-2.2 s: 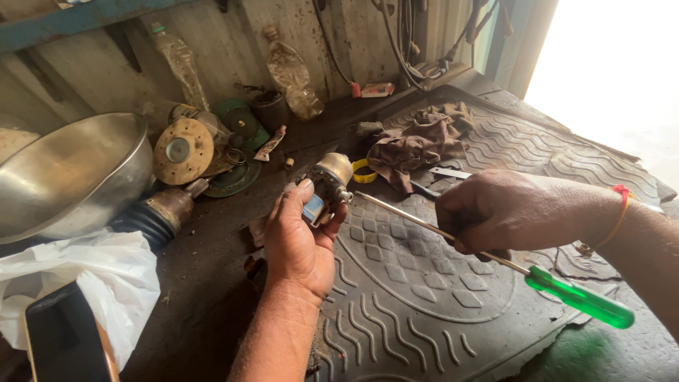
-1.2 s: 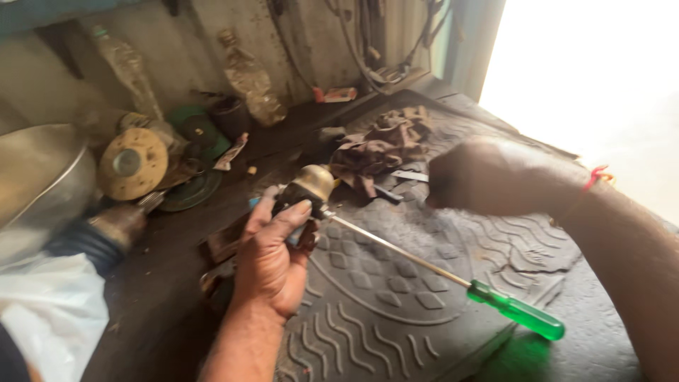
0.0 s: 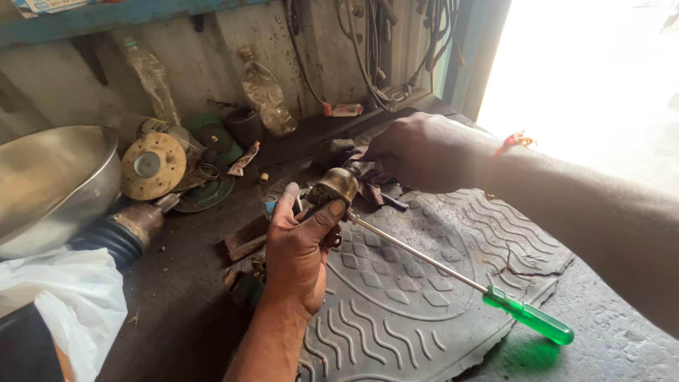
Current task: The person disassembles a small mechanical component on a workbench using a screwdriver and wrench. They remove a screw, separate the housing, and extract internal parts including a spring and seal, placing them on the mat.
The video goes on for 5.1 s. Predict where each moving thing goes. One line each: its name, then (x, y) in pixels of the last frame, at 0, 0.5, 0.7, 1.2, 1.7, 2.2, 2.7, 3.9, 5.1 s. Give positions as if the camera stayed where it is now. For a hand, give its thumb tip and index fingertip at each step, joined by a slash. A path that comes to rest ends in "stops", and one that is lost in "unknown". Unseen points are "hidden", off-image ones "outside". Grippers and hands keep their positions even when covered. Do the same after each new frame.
valve body with blue coil: (319, 207) (325, 209) (326, 213) (310, 207) (328, 214) (382, 236) (397, 256) (368, 236) (373, 240)
brass dome-shaped housing cup: (338, 184) (344, 186) (347, 192) (330, 181) (345, 192) (416, 229) (431, 250) (397, 220) (405, 231)
green-handled screwdriver: (472, 283) (481, 287) (483, 296) (463, 275) (481, 288) (460, 358) (462, 371) hidden hidden
steel ring wrench: (363, 167) (491, 91) (493, 129) (399, 151) (425, 200) (449, 202) (455, 180) (456, 210) (448, 186)
left hand: (338, 207)/(300, 181) (346, 210)/(304, 186) (348, 215)/(329, 188) (323, 203)/(287, 179) (339, 218)/(313, 182) (389, 253)/(398, 212) (414, 257)/(415, 253) (375, 228)/(386, 222) (393, 246)/(389, 227)
right hand: (380, 165)/(368, 161) (375, 164)/(386, 164) (393, 179)/(402, 185) (434, 158)/(430, 156) (469, 219)/(468, 204) (450, 193)/(428, 179) (458, 121)/(442, 114) (460, 226)/(459, 227) (417, 217)/(419, 234)

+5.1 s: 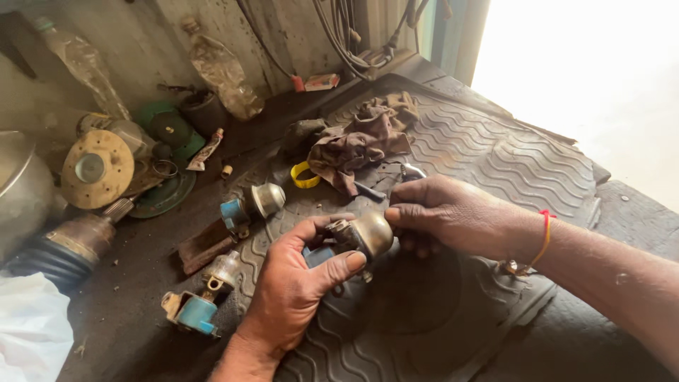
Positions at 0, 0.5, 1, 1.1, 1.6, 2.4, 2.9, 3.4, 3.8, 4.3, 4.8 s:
valve body with blue coil: (333, 247) (330, 249) (331, 251) (331, 251) (333, 252) (334, 250) (334, 251) (357, 263) (358, 267) (329, 263) (336, 271)
brass dome-shaped housing cup: (371, 233) (370, 238) (372, 241) (373, 239) (374, 239) (375, 238) (388, 260) stops
small dark seal ring: hidden hidden hidden hidden hidden hidden hidden hidden (370, 249) (399, 202) (377, 231)
left hand: (355, 255)/(356, 229) (354, 257)/(354, 229) (356, 260)/(358, 231) (357, 260)/(358, 232) (359, 259)/(360, 231) (358, 258)/(358, 232) (359, 260)/(360, 232) (390, 275)/(330, 178) (393, 279)/(322, 177) (350, 265)/(327, 218) (379, 244)/(366, 224)
right hand: (389, 214)/(395, 232) (386, 215)/(401, 241) (391, 221)/(396, 236) (399, 225)/(393, 226) (395, 216)/(403, 235) (400, 219)/(399, 229) (395, 229)/(389, 234) (398, 240)/(387, 224) (379, 260)/(371, 240) (408, 198)/(402, 199) (395, 222)/(386, 220)

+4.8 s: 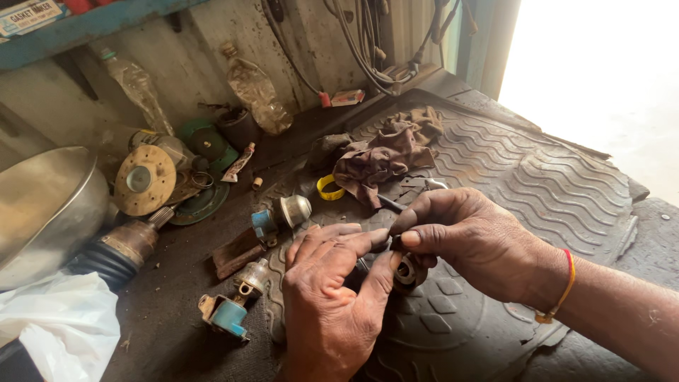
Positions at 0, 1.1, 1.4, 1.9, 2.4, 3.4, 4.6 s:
brass dome-shaped housing cup: (406, 271) (406, 271) (406, 271) (406, 271) (406, 271) (406, 271) (390, 254)
dirty brown rag: (387, 152) (387, 152) (387, 152) (368, 169) (391, 169) (444, 154) (445, 145)
small dark seal ring: (394, 243) (330, 227) (321, 225) (333, 242) hidden hidden hidden
left hand: (395, 256)/(383, 236) (326, 230)/(329, 230) (317, 231)/(321, 228) (329, 250)/(326, 243) (337, 243)/(333, 233) (392, 285)/(384, 274) (384, 263)/(380, 248)
right hand: (412, 235)/(403, 232) (415, 174)/(401, 160) (395, 141)/(389, 141) (352, 180)/(355, 162) (399, 153)/(391, 148) (458, 135)/(466, 123) (409, 267)/(373, 244)

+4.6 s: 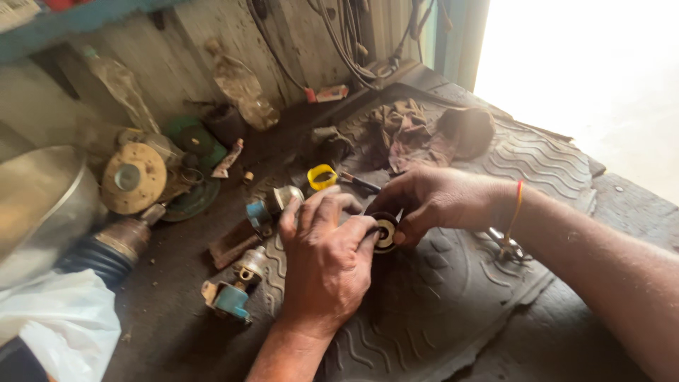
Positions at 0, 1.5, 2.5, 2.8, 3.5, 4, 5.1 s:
brass dome-shaped housing cup: (383, 232) (334, 193) (342, 197) stops
left hand: (379, 238)/(374, 224) (314, 201)/(321, 188) (330, 206)/(335, 193) (332, 206)/(334, 192) (324, 205)/(334, 192) (325, 204)/(326, 187) (330, 207)/(333, 189)
right hand: (401, 241)/(368, 224) (350, 218)/(346, 181) (371, 218)/(350, 192) (374, 200)/(357, 182) (370, 225)/(327, 191) (373, 212)/(346, 188) (360, 217)/(337, 193)

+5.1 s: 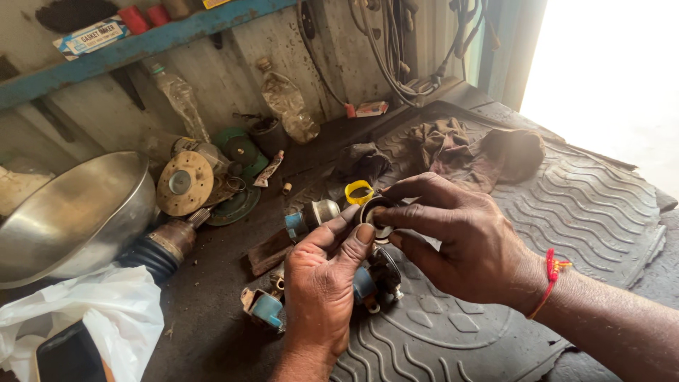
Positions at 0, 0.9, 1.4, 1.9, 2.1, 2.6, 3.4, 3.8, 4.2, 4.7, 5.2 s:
brass dome-shaped housing cup: (379, 218) (383, 221) (386, 222) (387, 223) (370, 218) (381, 222) (369, 238) (380, 242) (384, 244) (373, 248) (389, 214)
left hand: (367, 227)/(370, 208) (383, 237)/(382, 211) (386, 237)/(389, 214) (370, 232)/(370, 210) (350, 227)/(351, 208) (361, 228)/(366, 212) (327, 226)/(350, 222) (330, 224)/(358, 218) (344, 224)/(368, 232) (339, 226)/(338, 208) (357, 223)/(368, 225)
right hand: (397, 241)/(376, 215) (401, 236)/(394, 220) (404, 232)/(400, 223) (436, 173)/(434, 175) (422, 199)/(411, 195) (372, 258)/(373, 196) (365, 278)/(367, 205) (379, 277)/(381, 205) (369, 287)/(376, 202) (372, 280)/(372, 219) (381, 233)/(378, 224)

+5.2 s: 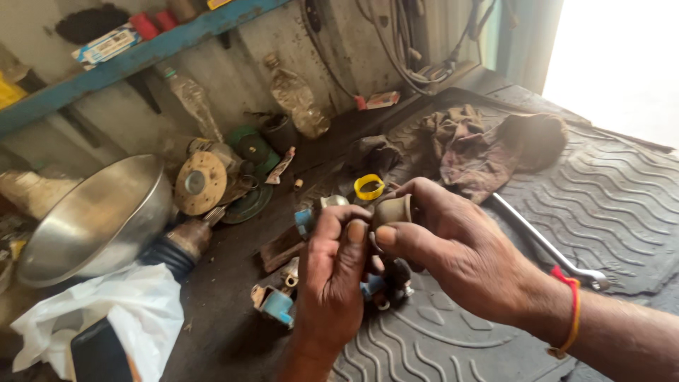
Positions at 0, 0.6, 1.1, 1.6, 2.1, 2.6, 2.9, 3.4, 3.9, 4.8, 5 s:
brass dome-shaped housing cup: (393, 214) (384, 242) (390, 240) (353, 236) (353, 243) (367, 245) (364, 238) (368, 235) (387, 235) (384, 232) (379, 228)
left hand: (358, 224)/(373, 225) (346, 216)/(361, 247) (342, 215)/(371, 231) (310, 228)/(344, 212) (309, 223)/(355, 213) (329, 231)/(363, 204) (323, 228)/(357, 203) (331, 227)/(360, 205) (353, 222)/(379, 213) (344, 221)/(376, 219) (338, 218)/(371, 216)
right hand: (383, 236)/(382, 224) (376, 276)/(367, 234) (377, 273)/(387, 207) (400, 228)/(403, 190) (434, 238)/(429, 228) (431, 238)/(425, 231) (431, 238)/(427, 226) (440, 224)/(429, 216) (423, 217)/(423, 196) (433, 207)/(420, 195) (429, 239)/(404, 232)

